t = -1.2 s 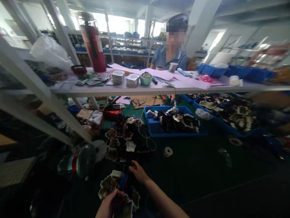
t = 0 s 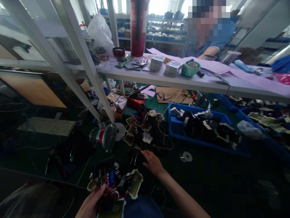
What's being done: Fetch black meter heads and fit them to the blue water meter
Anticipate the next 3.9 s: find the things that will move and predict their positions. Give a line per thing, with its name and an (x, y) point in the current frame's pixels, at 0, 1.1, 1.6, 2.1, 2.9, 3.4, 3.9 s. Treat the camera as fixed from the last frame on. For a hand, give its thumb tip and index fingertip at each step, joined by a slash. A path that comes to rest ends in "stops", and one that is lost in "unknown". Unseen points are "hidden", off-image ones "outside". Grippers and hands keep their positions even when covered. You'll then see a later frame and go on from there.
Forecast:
bunch of black meter heads with wired white modules: (114, 188) (122, 175) (126, 172) (128, 173) hidden hidden (115, 173)
black meter head with wired white module: (146, 140) (192, 133) (243, 179) (170, 159) hidden hidden hidden
black meter head with wired white module: hidden hidden hidden hidden (148, 128) (155, 126) (158, 116)
left hand: (108, 186)/(110, 185) (123, 175)/(125, 172) (128, 172)/(128, 169) (127, 170)/(126, 169) unknown
right hand: (145, 163)/(141, 150) (205, 136)/(182, 120) (283, 192)/(220, 156) (180, 148)/(167, 151) (146, 134)/(149, 135) (152, 115)/(151, 118) (161, 109)/(155, 108)

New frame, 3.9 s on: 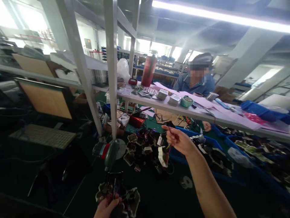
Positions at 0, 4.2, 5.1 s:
bunch of black meter heads with wired white modules: (118, 195) (57, 152) (57, 152)
left hand: (120, 196)/(117, 197) outside outside
right hand: (170, 131)/(164, 129) outside (74, 138)/(76, 137)

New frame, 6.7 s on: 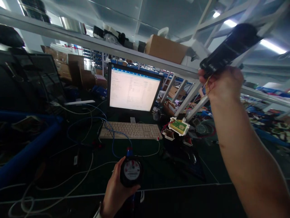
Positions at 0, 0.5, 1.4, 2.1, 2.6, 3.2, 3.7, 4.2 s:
black meter head with wired white module: (229, 50) (156, 107) (119, 102) (122, 108) (127, 111) (114, 28) (129, 127) (133, 149)
left hand: (134, 182)/(124, 159) (168, 143)/(144, 112) (123, 101)/(122, 98) (122, 105)/(124, 104) (128, 108)/(126, 104) (110, 120)/(106, 123) (102, 152)/(100, 147) (107, 169)/(113, 164)
right hand: (217, 66)/(216, 64) (167, 103)/(173, 102) (178, 130)/(177, 132) (173, 136)/(174, 131) (136, 108)/(133, 101) (143, 18)/(134, 41) (134, 124)/(135, 126) (138, 140)/(137, 144)

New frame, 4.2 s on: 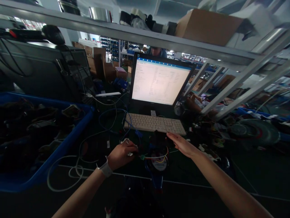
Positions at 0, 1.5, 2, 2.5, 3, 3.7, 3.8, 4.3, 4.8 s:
black meter head with wired white module: (159, 142) (158, 147) (156, 147) (157, 148) (154, 147) (157, 151) (158, 151) (165, 151) (163, 150)
left hand: (134, 156)/(140, 152) (163, 156)/(155, 137) (163, 157)/(155, 138) (163, 158)/(156, 137) (129, 156)/(119, 140) (135, 132)/(143, 120) (138, 129)/(150, 119) (148, 127)/(157, 116) (149, 128)/(157, 114)

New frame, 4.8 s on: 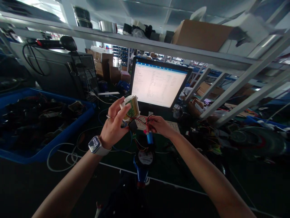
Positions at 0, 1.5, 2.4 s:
left hand: (133, 120)/(131, 104) (149, 147)/(147, 130) (141, 138)/(142, 126)
right hand: (146, 121)/(146, 123) (184, 110)/(178, 108) (154, 146)/(155, 135)

